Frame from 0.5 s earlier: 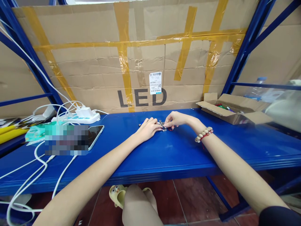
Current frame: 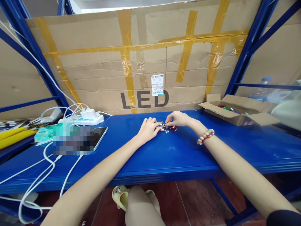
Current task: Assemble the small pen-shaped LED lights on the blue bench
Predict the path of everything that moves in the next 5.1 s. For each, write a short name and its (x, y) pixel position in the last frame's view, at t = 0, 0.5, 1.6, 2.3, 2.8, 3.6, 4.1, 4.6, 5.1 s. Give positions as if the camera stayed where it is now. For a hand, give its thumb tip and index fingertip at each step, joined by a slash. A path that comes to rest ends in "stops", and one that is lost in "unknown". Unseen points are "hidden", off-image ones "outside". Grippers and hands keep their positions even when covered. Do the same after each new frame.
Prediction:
blue pen-shaped LED light: hidden (146, 123) (149, 120) (149, 119) (151, 120) (157, 121) (155, 120) (154, 119) (153, 118)
left hand: (161, 126)/(161, 124) (145, 122)/(145, 122) (149, 123)/(150, 121) (149, 121)/(150, 120) (151, 121)/(153, 121) (158, 123)/(158, 122) (155, 122)/(156, 121) (153, 121)/(154, 119) (152, 120)/(153, 120)
right hand: (167, 125)/(166, 124) (167, 119)/(165, 119) (165, 122)/(163, 123) (173, 108)/(170, 108) (164, 119)/(162, 116) (165, 124)/(165, 125) (166, 125)/(164, 125) (157, 115)/(156, 116) (155, 117)/(154, 118)

